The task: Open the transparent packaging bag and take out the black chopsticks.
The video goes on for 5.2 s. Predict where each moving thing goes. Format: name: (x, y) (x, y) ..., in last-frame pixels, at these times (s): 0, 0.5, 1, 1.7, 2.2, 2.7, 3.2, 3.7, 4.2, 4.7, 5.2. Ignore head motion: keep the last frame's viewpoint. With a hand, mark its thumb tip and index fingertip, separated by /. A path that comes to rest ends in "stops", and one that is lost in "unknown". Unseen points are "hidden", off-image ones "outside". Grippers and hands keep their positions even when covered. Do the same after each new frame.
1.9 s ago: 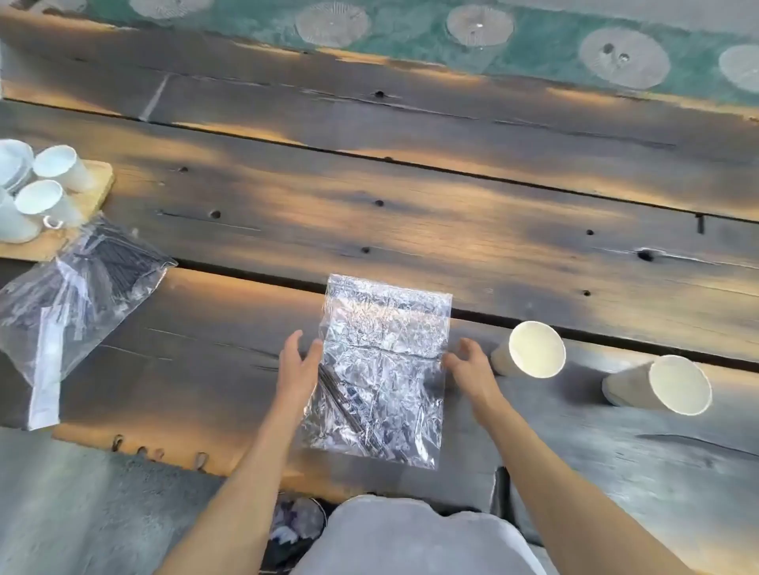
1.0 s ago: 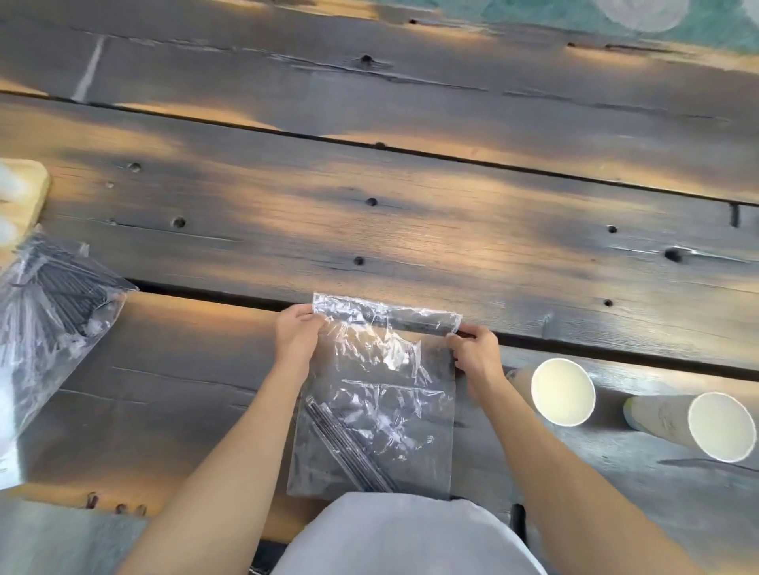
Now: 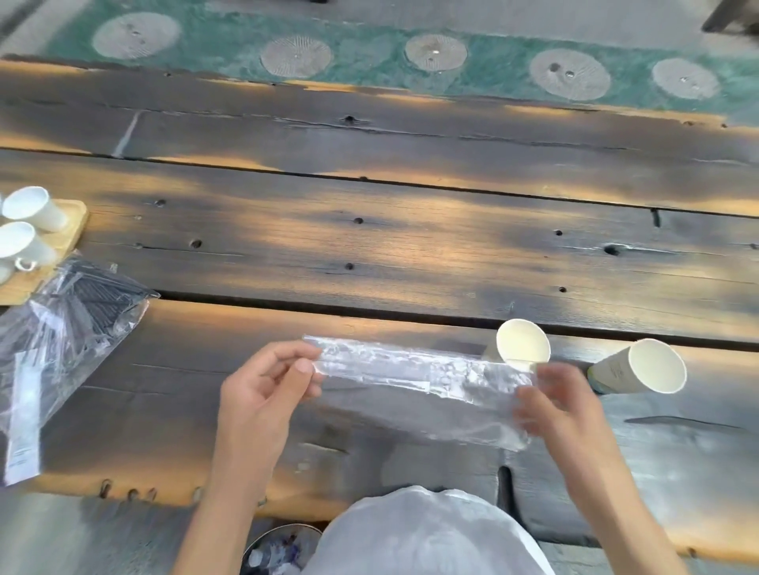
transparent plastic packaging bag: (421, 391) (446, 424) (415, 449) (439, 429) (437, 408) (458, 415) (453, 431) (458, 425) (442, 440) (443, 430) (544, 268)
left hand: (309, 362)/(318, 354) (392, 405)/(382, 367) (395, 406)/(379, 384) (386, 391)/(382, 403) (312, 348)/(332, 374) (365, 367)/(362, 333) (377, 349)/(366, 366) (425, 370)/(413, 364) (408, 359)/(395, 371) (344, 300)/(361, 299) (398, 345)/(378, 333)
right hand: (519, 391)/(520, 377) (374, 407)/(371, 383) (405, 390)/(407, 409) (504, 359)/(529, 300) (534, 383)/(526, 408) (539, 378)/(532, 408) (535, 385)/(535, 418) (506, 389)/(513, 426) (500, 400)/(523, 443) (522, 373)/(519, 409) (614, 312)/(589, 332)

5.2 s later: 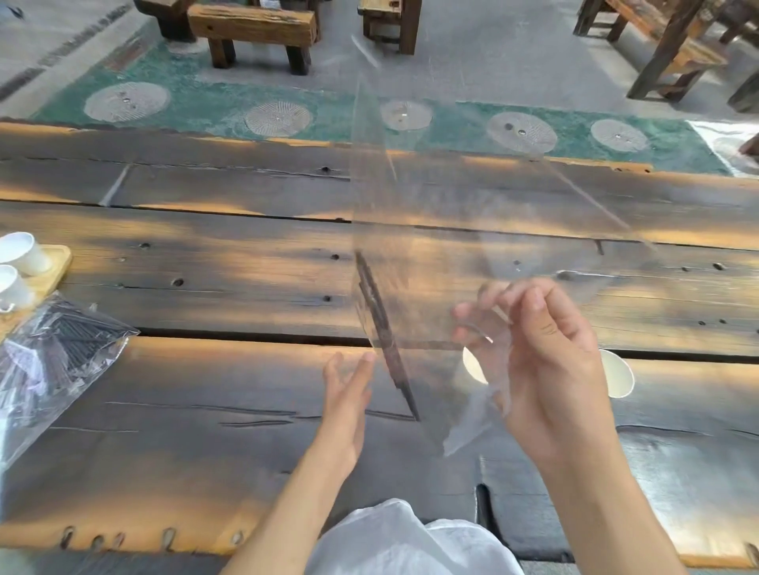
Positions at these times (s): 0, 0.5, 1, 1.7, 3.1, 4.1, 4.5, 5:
transparent plastic packaging bag: (463, 261) (496, 322) (447, 329) (379, 376) (360, 384) (373, 389) (375, 395) (381, 389)
bunch of black chopsticks: (384, 332) (404, 370) (346, 356) (317, 381) (285, 379) (313, 374) (330, 378) (375, 363)
bunch of transparent-wrapped chopsticks: (388, 338) (412, 374) (351, 360) (321, 384) (288, 382) (316, 377) (332, 382) (377, 365)
left hand: (369, 357)/(352, 350) (409, 369)/(413, 348) (356, 378)/(346, 337) (324, 401)/(322, 361) (290, 395)/(292, 352) (315, 393)/(321, 364) (327, 357)/(338, 360) (329, 356)/(325, 357)
right hand: (520, 293)/(502, 309) (597, 320)/(582, 330) (689, 309)/(688, 283) (464, 320)/(458, 315) (396, 373)/(371, 342) (354, 372)/(340, 375) (356, 376)/(348, 367) unknown

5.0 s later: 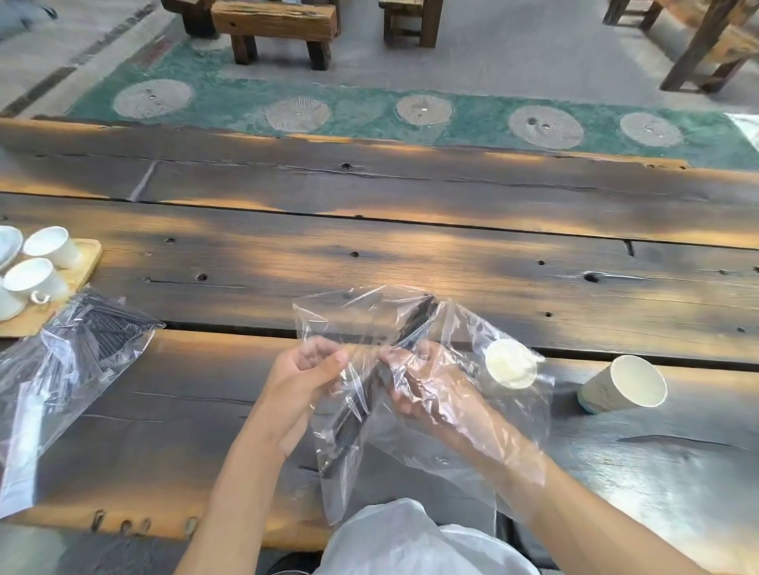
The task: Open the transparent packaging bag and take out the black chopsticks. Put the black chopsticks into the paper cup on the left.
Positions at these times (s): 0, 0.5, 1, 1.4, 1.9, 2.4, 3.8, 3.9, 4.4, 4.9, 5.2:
transparent plastic packaging bag: (403, 391) (380, 377) (318, 363) (299, 380) (299, 359) stops
bunch of black chopsticks: (397, 366) (440, 352) (490, 333) (474, 347) (426, 413) (420, 404) (405, 393) (408, 390) (410, 388) (417, 389) (430, 404)
bunch of transparent-wrapped chopsticks: (400, 367) (443, 353) (500, 330) (484, 343) (431, 416) (428, 416) (421, 418) stops
left hand: (352, 357)/(348, 358) (299, 353)/(305, 348) (262, 403)/(264, 398) (260, 434)/(262, 431) (359, 472)/(365, 470) (396, 418)/(402, 415) (409, 395)/(407, 398) (419, 394)/(408, 396) (414, 390)/(410, 402) (421, 382)/(427, 388) (440, 409)/(450, 408)

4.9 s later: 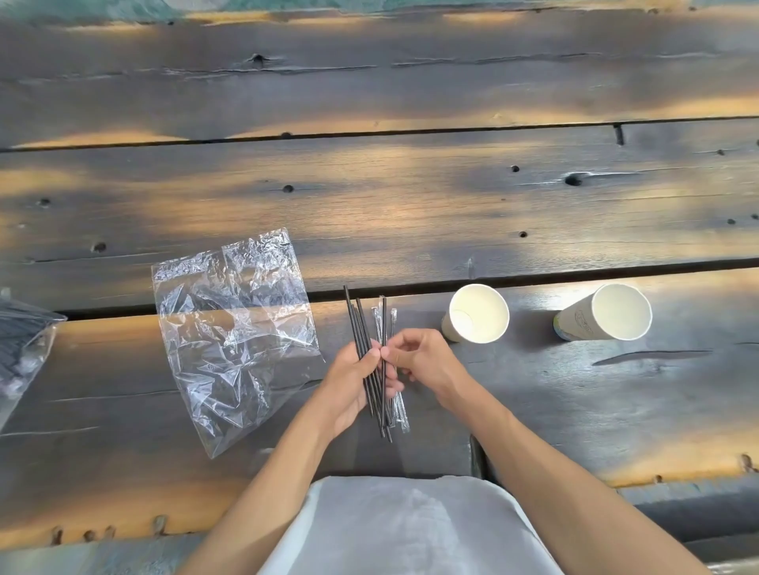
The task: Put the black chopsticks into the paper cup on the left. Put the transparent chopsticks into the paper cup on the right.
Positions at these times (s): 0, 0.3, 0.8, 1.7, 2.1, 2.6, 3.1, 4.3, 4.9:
bunch of black chopsticks: (371, 365) (384, 383) (450, 403) (504, 364) (509, 355) (514, 298) (496, 302) stops
bunch of transparent-wrapped chopsticks: (394, 373) (394, 373) (394, 373) (394, 373) (394, 373) (394, 373) (386, 366) (437, 364) (549, 307)
left hand: (378, 350)/(387, 354) (401, 382)/(412, 380) (470, 390)/(476, 409) (504, 400)/(508, 423) (503, 386)/(505, 407) (394, 346)/(400, 344) (382, 355)/(375, 357) (467, 367)/(473, 368) (537, 359)/(543, 368)
right hand: (380, 350)/(386, 359) (414, 313)/(389, 327) (452, 310)/(442, 335) (520, 302)/(514, 325) (524, 325)/(523, 332) (528, 282)/(526, 290) (536, 250)/(529, 246) (426, 317)/(428, 323) (563, 305)/(570, 317)

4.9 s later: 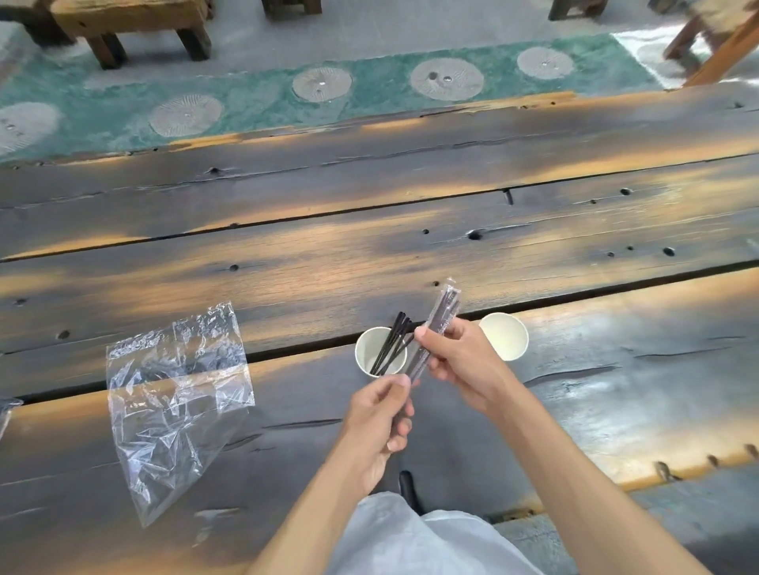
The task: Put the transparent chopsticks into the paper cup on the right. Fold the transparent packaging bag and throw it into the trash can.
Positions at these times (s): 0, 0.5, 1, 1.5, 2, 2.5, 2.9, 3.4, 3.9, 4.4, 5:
transparent plastic packaging bag: (176, 401) (176, 401) (176, 401) (176, 401) (176, 401) (214, 382) (266, 389) (264, 399) (258, 388) (257, 415) (265, 416)
bunch of transparent-wrapped chopsticks: (429, 338) (555, 337) (519, 336) (526, 338) stops
left hand: (406, 379)/(418, 388) (448, 374)/(453, 377) (426, 399)/(431, 403) (294, 404)/(299, 402) (117, 487)/(97, 488) (170, 462)/(170, 475) (195, 449)/(198, 449) (196, 385)/(192, 378) (199, 358)/(198, 355) (192, 405)/(186, 398) (197, 432)/(185, 427)
right hand: (412, 330)/(417, 339) (579, 321)/(575, 327) (525, 327)/(522, 327) (445, 321)/(438, 311) (246, 392)/(253, 387) (290, 409)/(288, 407) (332, 445)/(331, 444) (327, 354)/(331, 340) (309, 327)/(303, 322) (323, 366)/(314, 366) (333, 406)/(334, 393)

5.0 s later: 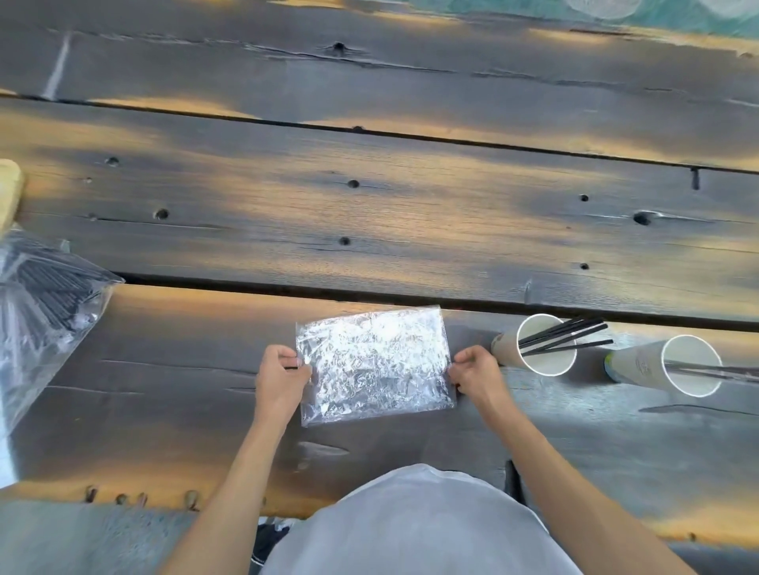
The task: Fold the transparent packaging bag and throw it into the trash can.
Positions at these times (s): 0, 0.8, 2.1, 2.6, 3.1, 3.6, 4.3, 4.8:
transparent plastic packaging bag: (375, 365) (372, 362) (376, 364) (386, 361) (376, 346) (376, 349) (380, 360) (384, 384)
left hand: (308, 365)/(295, 357) (325, 395)/(334, 402) (314, 319)/(317, 315) (397, 312)/(392, 300) (345, 304)/(348, 295) (331, 332)/(339, 316) (328, 339)/(332, 328) (320, 326)/(330, 334)
right hand: (453, 377)/(458, 364) (427, 393)/(420, 399) (417, 300)/(411, 299) (447, 330)/(438, 319) (452, 339)/(451, 333) (425, 310)/(418, 315) (431, 309)/(415, 340) (440, 310)/(412, 341)

